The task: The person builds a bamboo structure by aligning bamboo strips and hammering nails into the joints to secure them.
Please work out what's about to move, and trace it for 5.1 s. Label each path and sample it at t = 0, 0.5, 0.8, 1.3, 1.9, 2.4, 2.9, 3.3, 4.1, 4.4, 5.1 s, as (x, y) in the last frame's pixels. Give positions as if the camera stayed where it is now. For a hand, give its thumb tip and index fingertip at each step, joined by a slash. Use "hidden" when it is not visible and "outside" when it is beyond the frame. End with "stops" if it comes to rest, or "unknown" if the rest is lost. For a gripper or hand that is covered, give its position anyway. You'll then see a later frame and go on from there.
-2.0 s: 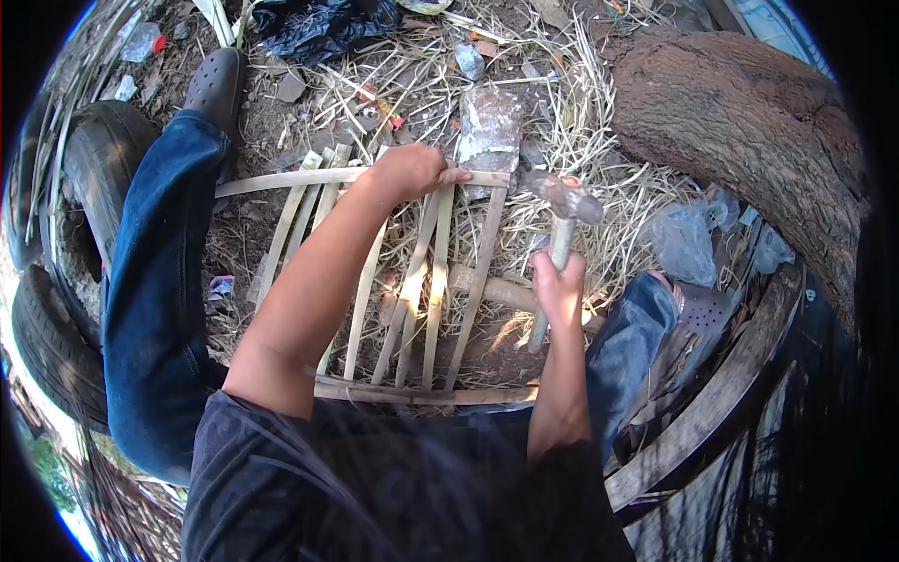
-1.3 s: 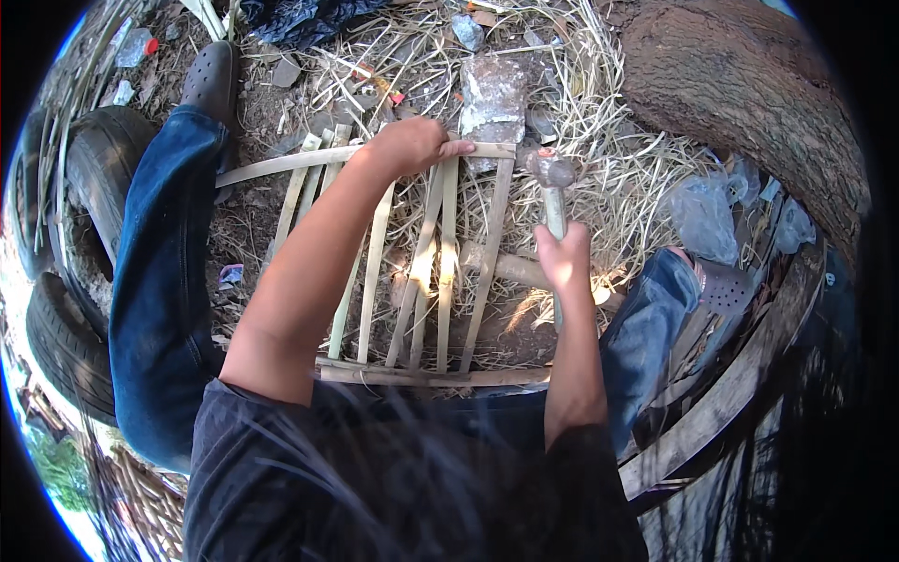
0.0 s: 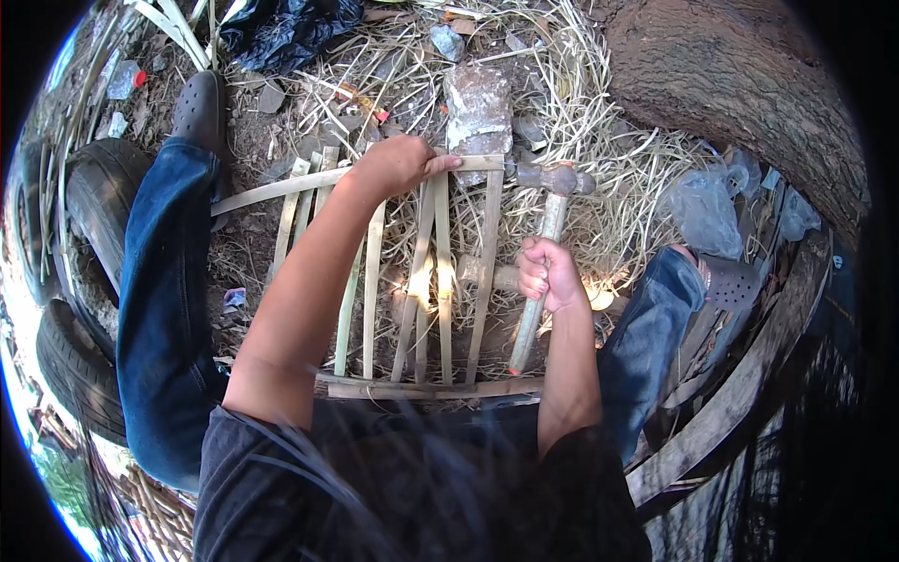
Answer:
hammer with pale handle: (551, 228) (554, 223) (550, 226) (529, 225) (556, 253) (533, 270) (540, 251) (543, 180) (523, 164) (522, 162) (528, 175)
left hand: (458, 163)/(431, 167) (464, 163)/(433, 168) (462, 164)/(434, 166) (463, 161)/(434, 168) (469, 163)/(430, 174) (478, 168)/(482, 154) (492, 176)/(492, 172) (502, 176)/(499, 179) (487, 169)/(490, 165) stops
right hand: (528, 246)/(538, 255) (534, 241)/(541, 251) (527, 245)/(535, 255) (517, 243)/(525, 257) (537, 265)/(540, 279) (516, 287)/(518, 299) (511, 261)/(515, 278) (514, 179)/(509, 186) (499, 176)/(503, 182) (497, 176)/(501, 182) (501, 184)/(507, 197)

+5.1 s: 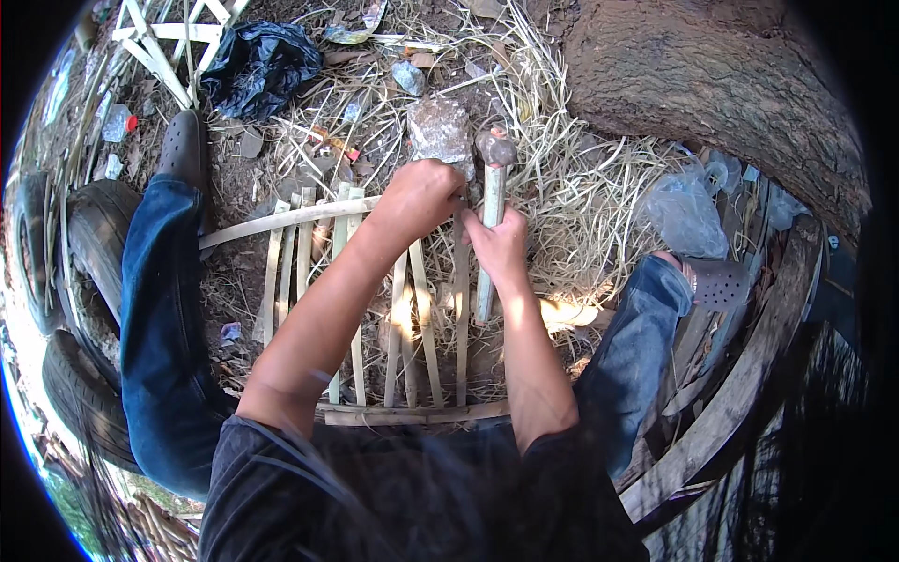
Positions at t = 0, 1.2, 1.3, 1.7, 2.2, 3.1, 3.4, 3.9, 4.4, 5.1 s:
hammer with pale handle: (493, 200) (509, 264) (503, 252) (515, 262) (510, 249) (520, 273) (513, 266) stops
left hand: (449, 197)/(451, 189) (457, 199)/(459, 191) (458, 194)/(458, 187) (462, 200)/(462, 190) (459, 196)/(461, 189) (454, 197)/(450, 166) (425, 195)/(395, 193) (429, 199)/(396, 202) stops
right hand: (467, 211)/(476, 223) (488, 272)/(497, 286) (490, 273)/(500, 287) (495, 272)/(504, 289) (496, 267)/(506, 284) (496, 286)/(497, 291) (488, 281)/(491, 285) (493, 281)/(497, 280) (495, 275)/(501, 288) (495, 274)/(501, 286)

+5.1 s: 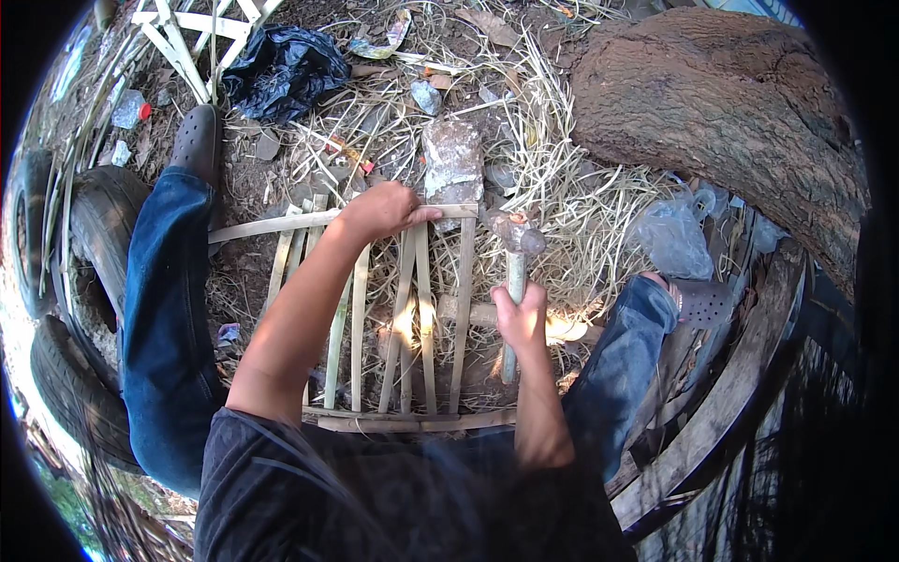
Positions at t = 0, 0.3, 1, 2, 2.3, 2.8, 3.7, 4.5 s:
hammer with pale handle: (515, 275) (518, 272) (530, 284) (539, 283) (533, 278) (509, 269) (529, 272) (527, 272)

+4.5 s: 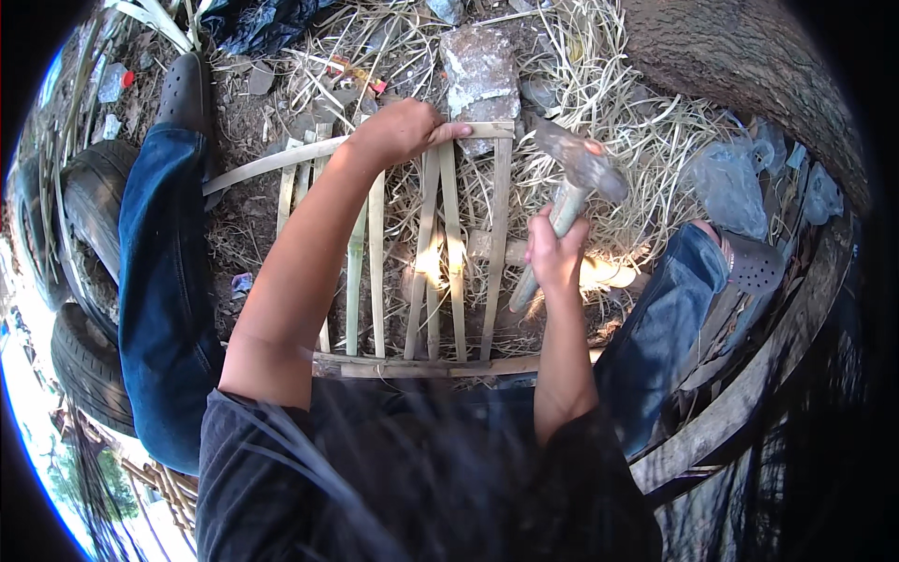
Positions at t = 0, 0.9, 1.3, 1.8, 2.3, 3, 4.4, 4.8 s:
hammer with pale handle: (567, 207) (568, 206) (572, 200) (553, 184) (559, 178) (584, 184) (618, 448) (616, 465)
bamboo slat frame: (423, 244) (424, 247) (418, 247) (420, 252) (416, 250) (419, 249) (410, 370) (438, 481)
left hand: (467, 134)/(423, 141) (471, 128)/(427, 134) (471, 129)/(424, 136) (468, 127)/(422, 134) (468, 131)/(422, 136) (467, 127)/(413, 142) (546, 332)/(491, 278) (582, 479)/(542, 454)
right hand: (534, 217)/(535, 226) (533, 214)/(536, 227) (535, 211)/(536, 224) (543, 205)/(545, 216) (545, 204)/(546, 213) (552, 196)/(557, 210) (598, 450)/(592, 448) (590, 464)/(582, 465)

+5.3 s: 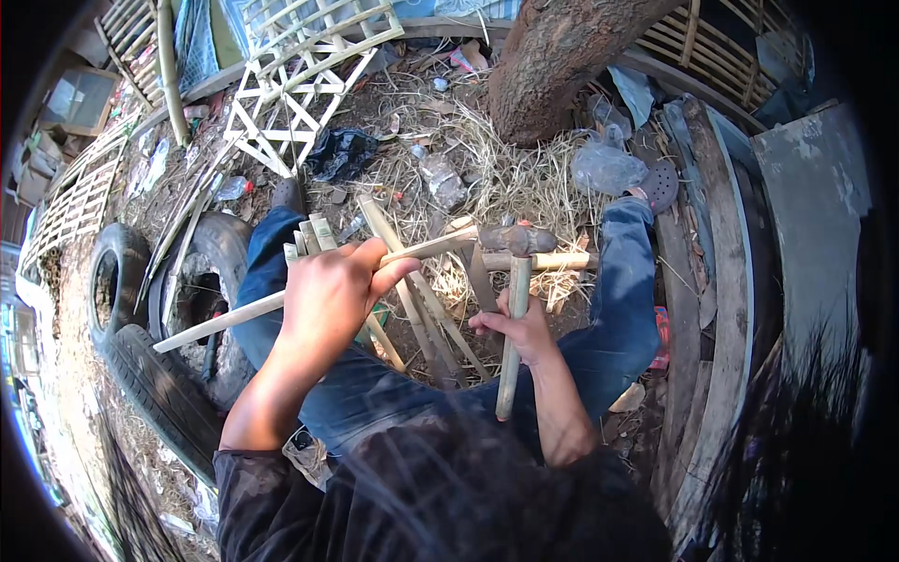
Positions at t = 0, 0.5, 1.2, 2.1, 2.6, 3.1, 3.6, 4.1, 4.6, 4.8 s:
hammer with pale handle: (518, 292) (525, 238) (537, 221) (622, 198) (696, 337) (645, 341) (614, 336) (597, 362) stops
bamboo slat frame: (414, 306) (393, 278) (422, 275) (434, 214) (478, 170) (466, 278) (428, 264) (462, 263) (462, 261) (472, 239)
left hand: (412, 264)/(371, 271) (427, 159)/(401, 157) (398, 294)/(359, 288) (398, 227)/(392, 229) (413, 173)/(404, 167) (362, 234)/(327, 214) (398, 253)/(382, 239) (431, 258)/(407, 255) (426, 277)/(400, 257) (484, 296)/(470, 267)
right hand: (485, 314)/(510, 314) (493, 238)/(501, 242) (520, 209)/(510, 206) (607, 153)/(593, 144) (716, 291)/(708, 269) (625, 351)/(628, 353) (596, 343)/(599, 338) (590, 338)/(593, 336) (596, 335)/(596, 315) (598, 339)/(593, 320)

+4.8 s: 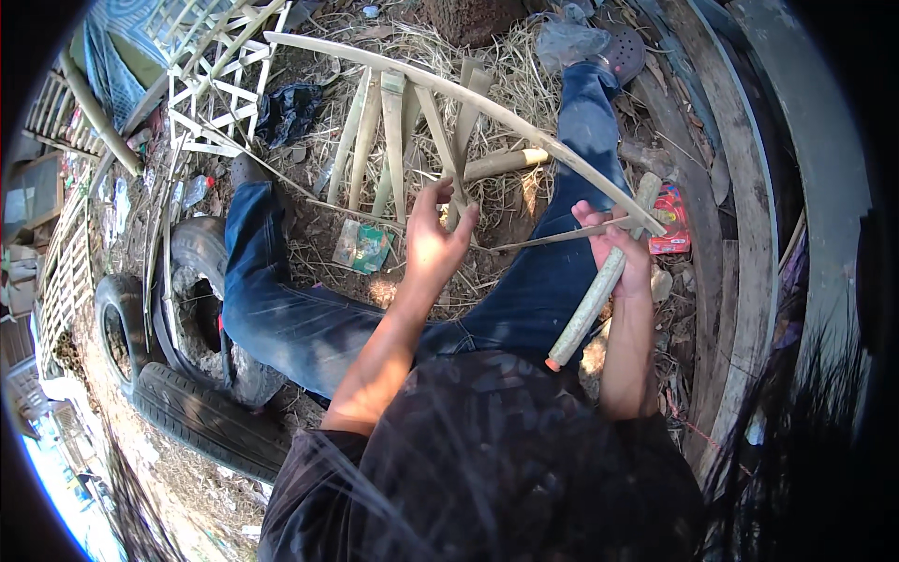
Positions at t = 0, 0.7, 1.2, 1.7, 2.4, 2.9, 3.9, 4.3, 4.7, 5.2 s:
hammer with pale handle: (614, 263) (621, 263) (612, 250) (624, 238) (604, 250) (592, 256) (636, 243) (629, 219) (622, 215) (624, 237)
bamboo slat frame: (438, 148) (447, 165) (432, 165) (458, 153) (460, 162) (455, 169) (457, 150) (444, 134) (444, 144) (437, 176)
left hand: (471, 208)/(447, 180) (514, 211)/(504, 182) (575, 170)/(569, 158) (536, 194)/(532, 206) (519, 215)/(525, 224) (522, 206)/(531, 199) (527, 153)/(534, 169) (533, 155)/(535, 153) (527, 154)/(534, 147) (510, 204)/(519, 180)
right hand: (613, 230)/(602, 209) (602, 243)/(602, 236) (590, 261)/(606, 257) (599, 234)/(610, 235) (589, 225)/(574, 205) (584, 217)/(573, 196) (627, 203)/(630, 210) (605, 177)/(626, 199) (598, 174)/(621, 191) (593, 218)/(616, 228)

